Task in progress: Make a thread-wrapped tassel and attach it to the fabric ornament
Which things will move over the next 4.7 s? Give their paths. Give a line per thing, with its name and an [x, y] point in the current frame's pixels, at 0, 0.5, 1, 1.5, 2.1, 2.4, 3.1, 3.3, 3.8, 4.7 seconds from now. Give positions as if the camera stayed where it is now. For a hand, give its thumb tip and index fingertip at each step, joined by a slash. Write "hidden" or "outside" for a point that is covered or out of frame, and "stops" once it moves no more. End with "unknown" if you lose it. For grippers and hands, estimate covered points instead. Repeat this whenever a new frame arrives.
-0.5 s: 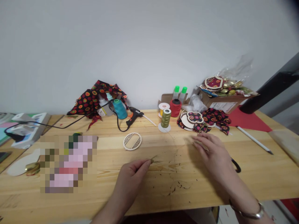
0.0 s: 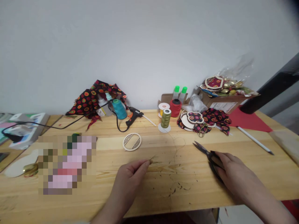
black-handled scissors: [214, 160] [212, 165] [195, 187] [207, 166] [215, 164] stops
olive green thread tassel: [150, 162] [149, 162] [145, 160] [149, 161] [154, 161] [152, 164] [154, 166] [155, 166] [153, 169] [153, 169]
left hand: [150, 161]/[152, 158] [148, 161]/[151, 159] [146, 159]/[147, 159] [149, 160]/[151, 158] [154, 160]/[156, 158] [152, 165]/[155, 161] [150, 162]/[154, 156] [150, 165]/[150, 154] [156, 171]/[156, 166] [145, 160]/[149, 158]
right hand: [217, 163]/[213, 154] [210, 167]/[209, 157] [195, 190]/[185, 188] [204, 171]/[206, 163] [166, 181]/[164, 194] [153, 171]/[157, 186] [153, 173]/[148, 171] [154, 169]/[151, 172] [157, 163]/[157, 171] [158, 163]/[162, 172]

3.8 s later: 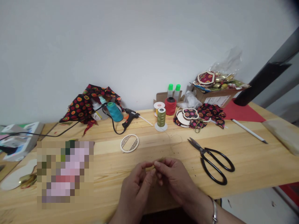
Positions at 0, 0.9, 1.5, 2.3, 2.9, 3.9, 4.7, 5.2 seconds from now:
black-handled scissors: [210, 158] [210, 158] [210, 158] [210, 158] [207, 157] [181, 185] [181, 183] [202, 168]
olive green thread tassel: [151, 169] [150, 168] [157, 165] [156, 166] [152, 174] [152, 172] [153, 173] [147, 180]
left hand: [154, 170]/[154, 166] [142, 161]/[146, 158] [154, 163]/[159, 160] [159, 167]/[160, 175] [158, 163]/[159, 168] [157, 164]/[160, 167] [158, 166]/[161, 167] [147, 159]/[149, 161]
right hand: [153, 162]/[154, 170] [155, 162]/[160, 171] [156, 166]/[157, 174] [157, 161]/[154, 164] [217, 165]/[211, 154] [181, 204]/[180, 201] [178, 194]/[175, 202] unknown

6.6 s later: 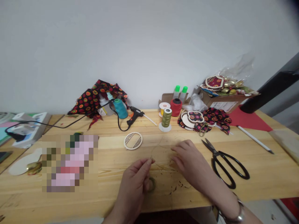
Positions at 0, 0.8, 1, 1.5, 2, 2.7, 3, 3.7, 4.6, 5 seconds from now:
olive green thread tassel: [150, 179] [150, 178] [151, 178] [152, 172] [152, 174] [156, 171] [157, 169] [159, 167] stops
left hand: [152, 160]/[154, 162] [150, 158]/[152, 160] [152, 158]/[154, 160] [153, 158]/[154, 163] [153, 160]/[154, 167] [158, 166]/[158, 176] [157, 164]/[161, 172] [161, 166]/[162, 179] [161, 167]/[162, 180] [161, 168]/[157, 184]
right hand: [174, 154]/[171, 155] [165, 158]/[164, 163] [161, 161]/[163, 168] [153, 163]/[154, 173] [154, 165]/[152, 163] [157, 163]/[161, 168] [159, 159]/[161, 165] [160, 159]/[162, 165] [167, 168]/[163, 168] [168, 166]/[165, 173]

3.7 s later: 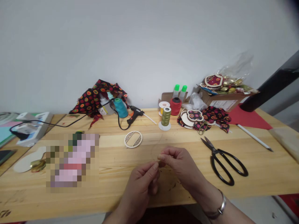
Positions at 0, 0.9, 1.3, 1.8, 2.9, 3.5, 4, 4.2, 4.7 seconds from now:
olive green thread tassel: [158, 164] [158, 166] [159, 166] [159, 166] [155, 171] [155, 171] [160, 167] [157, 165] [155, 166]
left hand: [160, 163]/[161, 175] [160, 164]/[161, 177] [160, 165]/[156, 180] [160, 164]/[164, 171] [155, 159]/[158, 161] [156, 159]/[160, 162] [162, 165]/[163, 172] [160, 162]/[162, 167] [157, 160]/[159, 166]
right hand: [159, 156]/[161, 162] [166, 165]/[162, 165] [167, 163]/[164, 170] [168, 156]/[165, 160] [183, 167]/[183, 175] [179, 169]/[180, 174] [171, 163]/[168, 168] [178, 152]/[176, 153] [167, 171]/[164, 163]

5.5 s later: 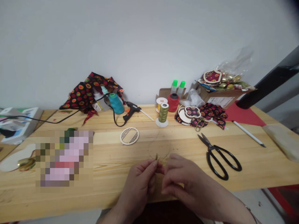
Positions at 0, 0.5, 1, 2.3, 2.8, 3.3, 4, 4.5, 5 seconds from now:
olive green thread tassel: [156, 162] [159, 163] [160, 164] [161, 165] [159, 165] [161, 165] [161, 164] [160, 167] [151, 171]
left hand: [158, 161]/[162, 170] [159, 163]/[163, 179] [162, 166]/[164, 176] [162, 164]/[163, 174] [157, 161]/[161, 156] [161, 163]/[161, 179] [161, 164]/[160, 177] [164, 171]/[164, 184] [152, 165]/[156, 172]
right hand: [166, 190]/[167, 200] [167, 163]/[167, 171] [167, 160]/[167, 168] [163, 161]/[165, 164] [163, 160]/[165, 163] [164, 159]/[166, 163] [163, 158]/[159, 157] [160, 165]/[163, 170] [176, 146]/[171, 146]

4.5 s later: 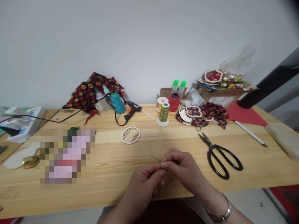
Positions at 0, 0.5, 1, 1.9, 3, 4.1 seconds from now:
olive green thread tassel: [161, 166] [152, 169] [141, 169] [151, 150] [159, 156] [161, 157]
left hand: [165, 169]/[165, 182] [153, 163]/[157, 170] [139, 163]/[141, 170] [154, 149]/[161, 153] [161, 156]/[165, 160] [163, 158]/[167, 165]
right hand: [161, 163]/[163, 168] [177, 145]/[172, 145] [177, 147]/[174, 151] [178, 150]/[175, 152] [175, 149]/[171, 151] [164, 159]/[165, 164]

